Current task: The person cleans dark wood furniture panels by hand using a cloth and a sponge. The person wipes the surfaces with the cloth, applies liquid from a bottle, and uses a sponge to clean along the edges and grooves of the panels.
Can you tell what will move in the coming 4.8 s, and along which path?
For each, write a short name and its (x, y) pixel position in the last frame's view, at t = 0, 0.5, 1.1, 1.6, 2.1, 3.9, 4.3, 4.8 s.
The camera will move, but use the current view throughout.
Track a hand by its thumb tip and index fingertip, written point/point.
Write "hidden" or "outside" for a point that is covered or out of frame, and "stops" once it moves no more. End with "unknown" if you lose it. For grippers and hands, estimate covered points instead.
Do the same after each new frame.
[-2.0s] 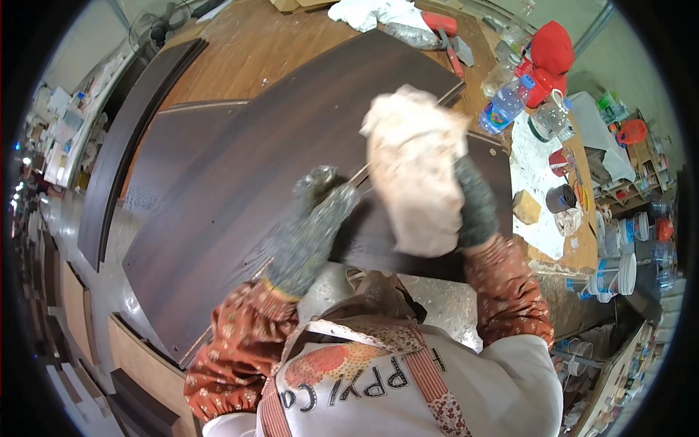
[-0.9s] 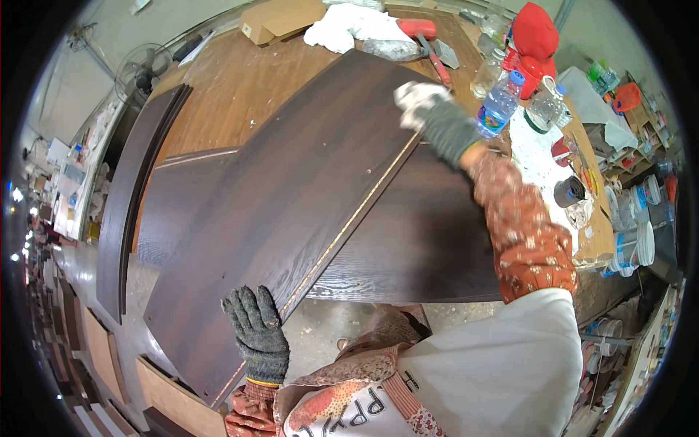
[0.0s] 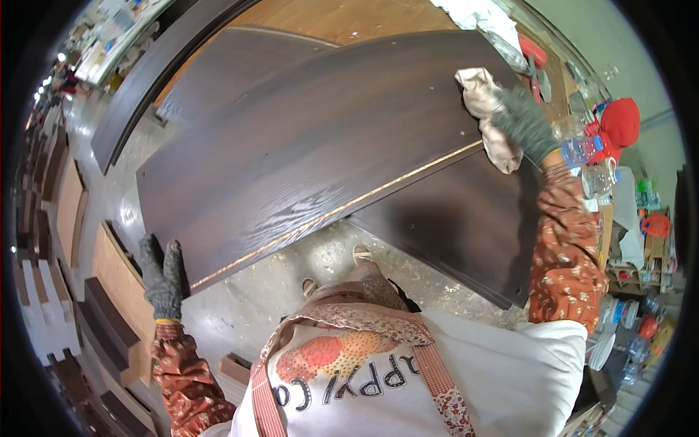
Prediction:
stained white cloth: (486, 111) (194, 277) (211, 275) (229, 175) (157, 257) (480, 74) (529, 85) outside
dark wood panel: (317, 142) (284, 158) (255, 179) (237, 198) (229, 164) (349, 135) (336, 94) (269, 31)
left hand: (176, 253)/(158, 236) (170, 263)/(168, 249) (194, 263)/(191, 248) (154, 265)/(167, 253) (216, 289)/(201, 275) (141, 173)/(147, 193) (71, 166)/(91, 159) (55, 188)/(39, 188)
right hand: (498, 113)/(492, 90) (235, 291)/(211, 274) (244, 289)/(214, 287) (261, 202)/(244, 164) (182, 268)/(161, 253) (481, 87)/(474, 78) (532, 67)/(527, 69) (556, 22)/(568, 6)

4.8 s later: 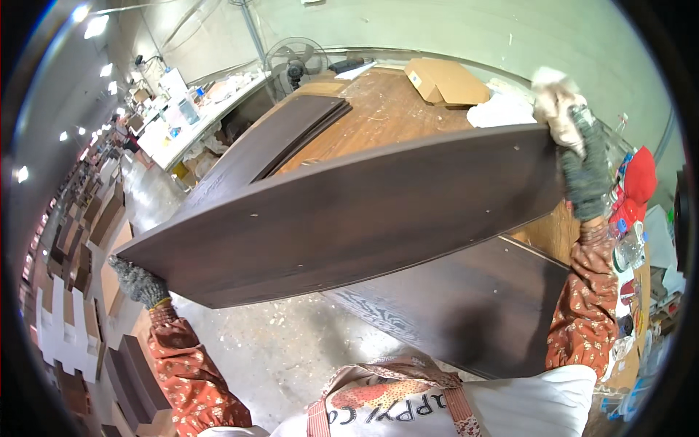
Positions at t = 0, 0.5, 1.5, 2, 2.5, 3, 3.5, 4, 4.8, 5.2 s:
stained white cloth: (557, 106) (144, 248) (589, 118) (629, 235) (613, 305) (360, 309) (553, 270) (282, 217) (220, 261) (273, 271)
dark wood panel: (360, 219) (382, 189) (411, 231) (419, 309) (413, 295) (418, 271) (400, 271) (419, 268) (423, 259) (423, 259)
left hand: (130, 263)/(112, 255) (147, 262)/(142, 258) (125, 271)/(117, 271) (141, 269)/(129, 265) (202, 272)/(188, 261) (197, 291)/(200, 275) (192, 286)/(202, 274) (209, 272)/(222, 260) (251, 344)/(268, 337) (198, 317)/(217, 313)
right hand: (572, 141)/(579, 117) (167, 278)/(146, 268) (595, 128)/(597, 114) (636, 248)/(642, 231) (620, 321)/(637, 310) (357, 333)/(359, 315) (534, 273)/(537, 258) (268, 251)/(280, 219) (230, 275)/(227, 252) (273, 301)/(279, 268)

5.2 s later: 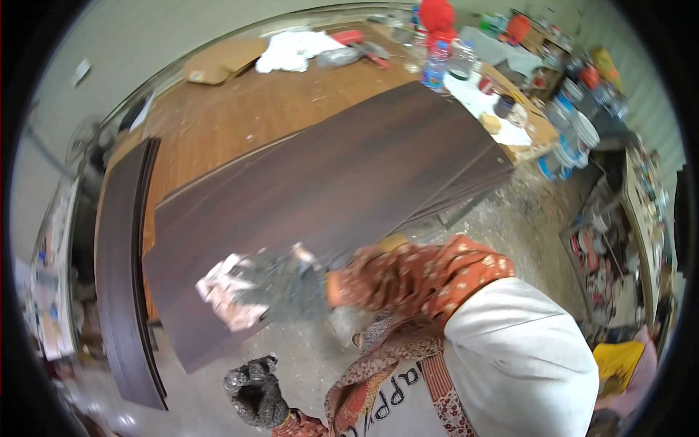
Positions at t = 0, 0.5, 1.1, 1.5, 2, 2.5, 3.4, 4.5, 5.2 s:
stained white cloth: (233, 291) (458, 102) (437, 169) (420, 78) (417, 122) (400, 135) (348, 190) stops
dark wood panel: (333, 197) (340, 191) (327, 210) (347, 195) (390, 175) stops
yellow sponge: (490, 123) (490, 123) (490, 123) (490, 123) (484, 127) (480, 102) (419, 220) (511, 195) (479, 200)
left hand: (230, 407)/(236, 382) (309, 274)/(292, 255) (340, 196)/(324, 174) (364, 188)/(344, 157) (418, 145)/(401, 109) (397, 155)/(386, 128) (340, 215)/(332, 183) stops
right hand: (260, 316)/(234, 281) (461, 114)/(460, 102) (459, 187)/(443, 171) (423, 94)/(410, 82) (484, 132)/(476, 109) (482, 105)/(472, 95) (426, 239)/(426, 212) (512, 195)/(514, 186) (475, 212)/(477, 199)

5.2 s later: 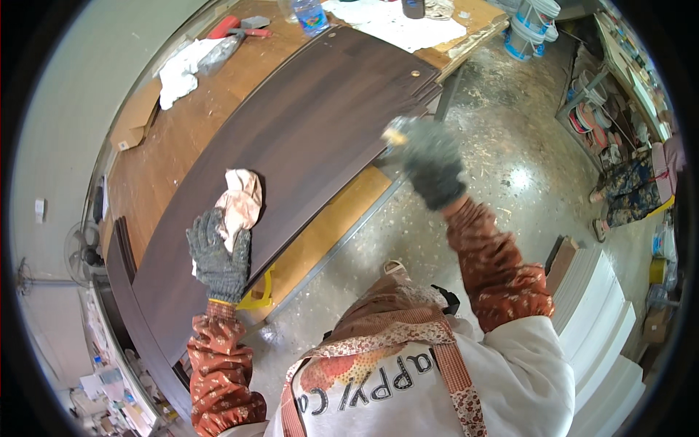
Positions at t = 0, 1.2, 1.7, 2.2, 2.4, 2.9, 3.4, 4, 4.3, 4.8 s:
stained white cloth: (238, 203) (160, 297) (164, 296) (163, 303) (161, 304) (163, 300) (164, 295) (173, 279) (177, 262) (341, 67)
dark wood panel: (273, 158) (213, 259) (201, 268) (184, 287) (179, 292) (176, 287) (215, 226) (253, 164) (262, 155) (283, 91)
yellow sponge: (395, 137) (230, 298) (204, 342) hidden hidden hidden (185, 343) (237, 253) (401, 86) (441, 49)
left hand: (242, 234)/(218, 211) (171, 306)/(156, 297) (178, 303)/(163, 290) (178, 304)/(161, 290) (179, 305)/(161, 290) (179, 305)/(161, 293) (169, 309)/(156, 297) (182, 299)/(165, 289) (188, 282)/(168, 275) (330, 98)/(316, 72)
right hand: (396, 154)/(391, 137) (247, 290)/(238, 282) (225, 339)/(204, 332) (219, 369)/(207, 364) (207, 369)/(195, 364) (217, 380)/(211, 372) (206, 348)/(196, 338) (269, 252)/(252, 241) (392, 112)/(392, 91) (443, 66)/(431, 56)

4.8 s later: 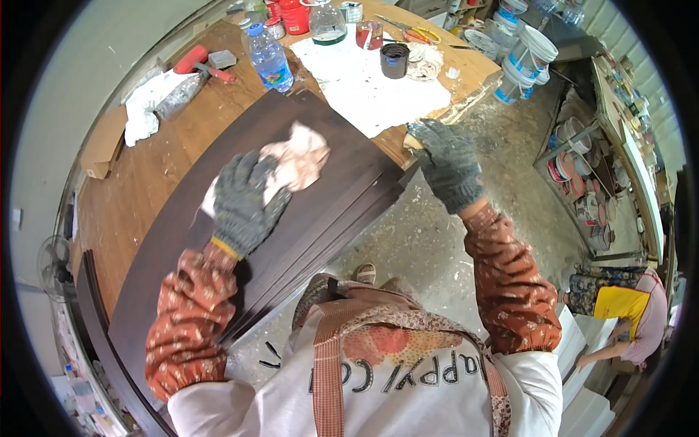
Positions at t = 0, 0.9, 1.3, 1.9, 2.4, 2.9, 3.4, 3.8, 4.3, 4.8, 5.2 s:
stained white cloth: (291, 162) (335, 99) stops
dark wood panel: (213, 213) (213, 213) (216, 250) (226, 294) (246, 379) (242, 387) (264, 389) (248, 345) (246, 322) stops
yellow sponge: (414, 140) (331, 118) (231, 128) (275, 160) (317, 237) (347, 307) (374, 408) (399, 227) (388, 233) (373, 269) (387, 217)
left hand: (279, 190)/(265, 158) (314, 199)/(292, 187) (375, 273)/(357, 276) (340, 286)/(323, 294) (316, 366)/(298, 352) (311, 365)/(295, 354) (314, 377)/(300, 366) (303, 371)/(292, 360) (302, 386)/(292, 374) stops
right hand: (413, 158)/(401, 144) (338, 123)/(318, 105) (230, 132)/(213, 114) (276, 164)/(251, 146) (317, 247)/(284, 216) (363, 314)/(332, 292) (402, 393)/(387, 414) (408, 228)/(387, 226) (405, 229)/(386, 224) (389, 258)/(370, 257) (393, 225)/(378, 209)

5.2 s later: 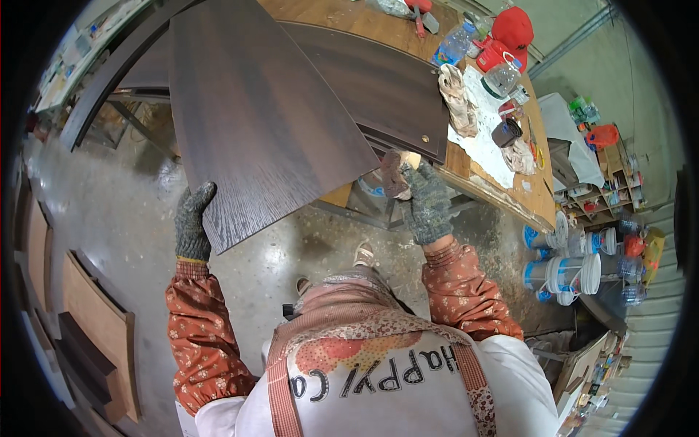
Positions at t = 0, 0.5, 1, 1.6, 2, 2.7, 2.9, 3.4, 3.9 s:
dark wood panel: (251, 115) (248, 114) (247, 113) (244, 119) (244, 116) (215, 110) (186, 120) (170, 117) (189, 83)
yellow sponge: (401, 172) (376, 159) (366, 164) (369, 156) (367, 158) (298, 191) (217, 231) (180, 186) (242, 40)
left hand: (209, 186)/(216, 176) (208, 187)/(215, 178) (209, 187)/(213, 178) (210, 187)/(215, 177) (212, 187)/(214, 179) (146, 246)/(156, 226) (173, 222)/(180, 207) (163, 217)/(164, 212) (124, 240)/(120, 231)
right hand: (398, 179)/(402, 163) (372, 160)/(387, 156) (360, 175)/(370, 156) (361, 169)/(367, 148) (353, 177)/(357, 156) (292, 198)/(300, 179) (228, 242)/(215, 220) (186, 189)/(182, 166) (233, 44)/(247, 29)

